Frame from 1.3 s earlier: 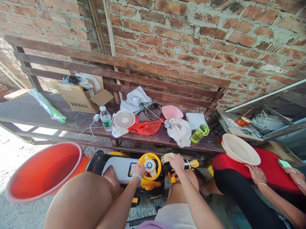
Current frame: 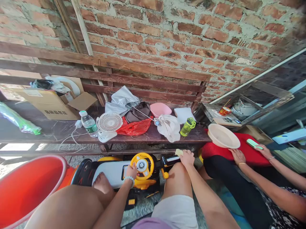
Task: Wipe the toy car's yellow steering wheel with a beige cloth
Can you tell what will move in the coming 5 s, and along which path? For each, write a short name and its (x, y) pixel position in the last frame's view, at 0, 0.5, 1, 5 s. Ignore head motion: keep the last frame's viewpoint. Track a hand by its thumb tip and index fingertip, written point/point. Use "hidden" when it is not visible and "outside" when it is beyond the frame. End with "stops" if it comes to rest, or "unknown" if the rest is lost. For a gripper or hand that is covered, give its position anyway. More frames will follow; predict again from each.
beige cloth: (179, 153) (166, 157) (168, 153) hidden
right hand: (182, 155)/(182, 153) (171, 159)/(169, 156) (172, 155)/(170, 152) (153, 180)/(148, 175)

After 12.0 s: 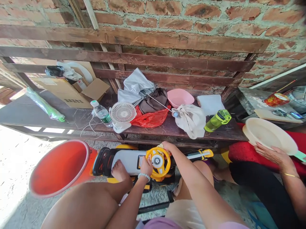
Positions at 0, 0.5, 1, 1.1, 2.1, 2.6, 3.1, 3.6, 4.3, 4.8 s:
beige cloth: hidden (171, 149) (179, 148) (174, 148) (187, 147) (198, 150) (192, 160) (195, 160) (194, 165) (199, 157)

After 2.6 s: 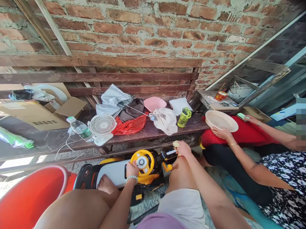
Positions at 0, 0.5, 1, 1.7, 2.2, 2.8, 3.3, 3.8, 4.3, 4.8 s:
beige cloth: (176, 146) (172, 155) (175, 155) (174, 158) (177, 150) (162, 150) (164, 150) (178, 145) (169, 149) (159, 150)
right hand: (179, 148)/(176, 146) (173, 159)/(173, 154) (175, 162)/(175, 153) (176, 159)/(172, 154) (176, 152)/(175, 150) (166, 153)/(164, 152) (161, 151)/(162, 150) (177, 146)/(179, 145) (167, 150)/(169, 150) (163, 155)/(161, 150)

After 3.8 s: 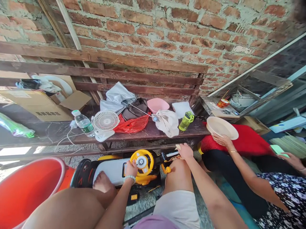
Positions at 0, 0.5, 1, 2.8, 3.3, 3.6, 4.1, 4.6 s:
beige cloth: (178, 148) (169, 150) (159, 151) (142, 178) (131, 156) (136, 172) (150, 170) (137, 159)
right hand: (178, 148)/(179, 147) (168, 151)/(169, 151) (163, 156)/(161, 151) (143, 180)/(138, 175) (134, 160)/(133, 159) (135, 176)/(134, 174) (153, 175)/(150, 172) (141, 158)/(138, 157)

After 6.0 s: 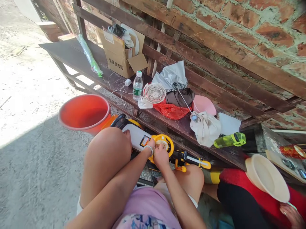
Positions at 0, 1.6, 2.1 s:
beige cloth: (162, 145) (170, 151) (168, 134)
right hand: (158, 151)/(157, 146) (168, 153)/(167, 151) (170, 136)/(170, 135)

